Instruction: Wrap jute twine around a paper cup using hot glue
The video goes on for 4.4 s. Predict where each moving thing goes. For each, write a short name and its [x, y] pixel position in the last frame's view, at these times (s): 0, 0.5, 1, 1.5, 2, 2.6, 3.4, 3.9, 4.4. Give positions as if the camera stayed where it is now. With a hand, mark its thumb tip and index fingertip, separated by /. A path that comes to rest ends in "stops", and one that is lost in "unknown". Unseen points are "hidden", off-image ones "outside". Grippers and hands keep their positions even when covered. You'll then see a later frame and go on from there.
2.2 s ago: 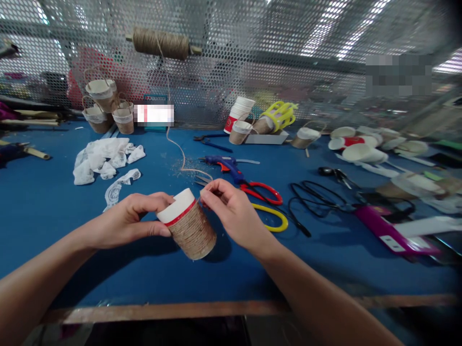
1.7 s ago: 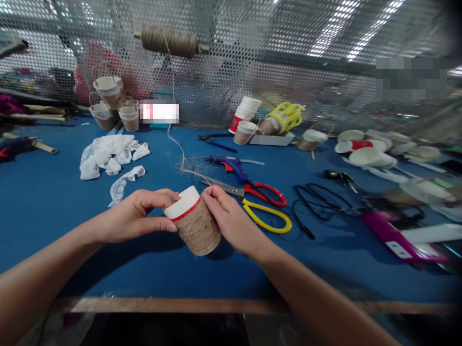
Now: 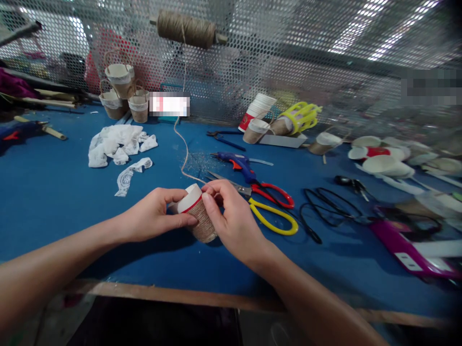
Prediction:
twine-wrapped paper cup with red stripe: [197, 213] [196, 220] [197, 212] [197, 211] [196, 212] [194, 198] [202, 198] stops
blue hot glue gun: [238, 163] [238, 163] [238, 163] [238, 163] [238, 163] [238, 163] [239, 163] [254, 154] [262, 200]
jute twine strand: [186, 157] [187, 156] [188, 155] [187, 156] [185, 156] [179, 157] [176, 150] stops
left hand: [199, 219]/[198, 216] [203, 226]/[200, 220] [200, 221]/[201, 213] [199, 218]/[199, 214] [200, 215]/[196, 214] [196, 209]/[194, 211] [193, 207]/[195, 206] [193, 206]/[195, 209] [193, 201]/[195, 203]
right hand: [206, 194]/[205, 196] [204, 194]/[204, 196] [207, 191]/[205, 193] [207, 191]/[205, 193] [205, 195]/[204, 194] [199, 206]/[198, 209] [239, 163]/[241, 160] [241, 168]/[244, 168] [257, 208]/[240, 218]

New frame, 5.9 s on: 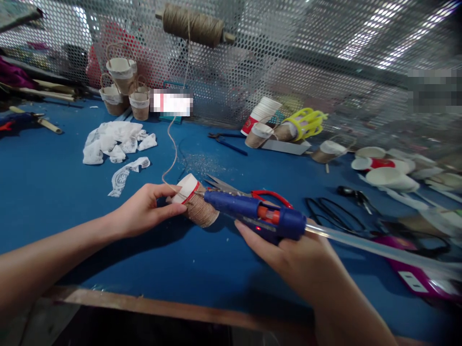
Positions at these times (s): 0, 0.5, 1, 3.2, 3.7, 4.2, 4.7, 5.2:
blue hot glue gun: hidden hidden [263, 213] [251, 226] [264, 214] [257, 199] [259, 198] [258, 184]
left hand: [189, 206]/[194, 204] [187, 207]/[193, 201] [187, 209]/[192, 203] [186, 207]/[195, 196] [186, 208]/[195, 196] [185, 207]/[190, 198] [184, 207]/[194, 195] [185, 208]/[193, 194]

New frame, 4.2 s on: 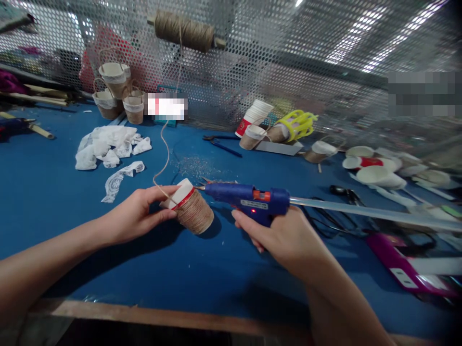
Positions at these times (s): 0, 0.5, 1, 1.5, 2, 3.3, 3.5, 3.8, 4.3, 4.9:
twine-wrapped paper cup with red stripe: [191, 207] [191, 208] [191, 208] [190, 206] [191, 204] [197, 222] [198, 223] [199, 225] [198, 223] [189, 222]
blue hot glue gun: [250, 201] [252, 200] [252, 187] [252, 174] [232, 165] [238, 172] stops
jute twine strand: [168, 156] [168, 155] [168, 155] [163, 152] [162, 151] [190, 152] [197, 153] [194, 153] [197, 154] [191, 154]
left hand: [179, 211]/[185, 201] [178, 211]/[188, 198] [179, 212]/[187, 198] [177, 209]/[180, 208] [178, 209]/[188, 194] [183, 222]/[195, 202] [181, 223]/[194, 201] [180, 226]/[195, 203] [181, 223]/[196, 201] [183, 221]/[182, 226]

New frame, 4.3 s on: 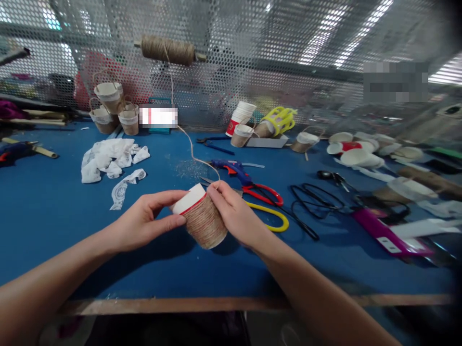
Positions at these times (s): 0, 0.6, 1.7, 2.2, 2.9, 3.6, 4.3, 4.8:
twine-wrapped paper cup with red stripe: [201, 217] [194, 217] [190, 219] [192, 220] [192, 218] [190, 219] [190, 214] [187, 205]
jute twine strand: [193, 157] [188, 158] [180, 163] [184, 163] [185, 161] [183, 162] [174, 164] [158, 167]
left hand: [186, 218]/[197, 198] [188, 216]/[188, 221] [191, 223]/[191, 221] [192, 223]/[189, 224] [191, 221]/[190, 223] [195, 222]/[192, 220] [189, 214]/[185, 219] [182, 217]/[183, 220]
right hand: [208, 186]/[208, 197] [201, 190]/[204, 199] [197, 198]/[198, 202] [200, 196]/[200, 201] [200, 196]/[200, 201] [195, 200]/[195, 204] [195, 202]/[195, 206] [175, 220]/[167, 220]

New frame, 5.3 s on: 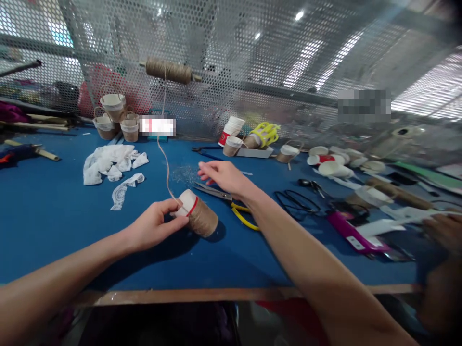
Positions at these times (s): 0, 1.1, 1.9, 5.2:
twine-wrapped paper cup with red stripe: [197, 213] [216, 286] [198, 218] [192, 208]
blue hot glue gun: [222, 175] [222, 175] [223, 172] [238, 207]
jute twine strand: [167, 168] hidden [147, 168] [155, 167]
left hand: [188, 218]/[188, 223] [205, 287]/[198, 287] [189, 221]/[194, 220] [183, 212]/[194, 202]

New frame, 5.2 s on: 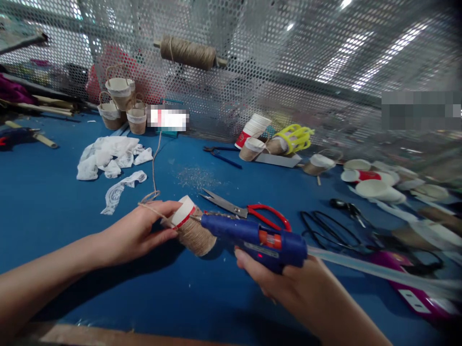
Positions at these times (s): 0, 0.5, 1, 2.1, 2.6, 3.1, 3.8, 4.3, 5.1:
blue hot glue gun: [258, 238] [258, 232] [254, 246] [256, 241] [251, 226] [253, 224] [254, 221] [252, 220] [255, 225]
left hand: [182, 231]/[198, 219] [181, 231]/[195, 216] [182, 231]/[195, 219] [182, 231]/[196, 214] [181, 231]/[195, 210] [181, 230]/[197, 209] [181, 231]/[196, 214] [182, 232]/[196, 213] [180, 233]/[194, 223]
right hand: [242, 249]/[242, 268] [243, 247]/[239, 260] [239, 248]/[236, 259] [239, 247]/[236, 254] [254, 242]/[230, 240] unknown

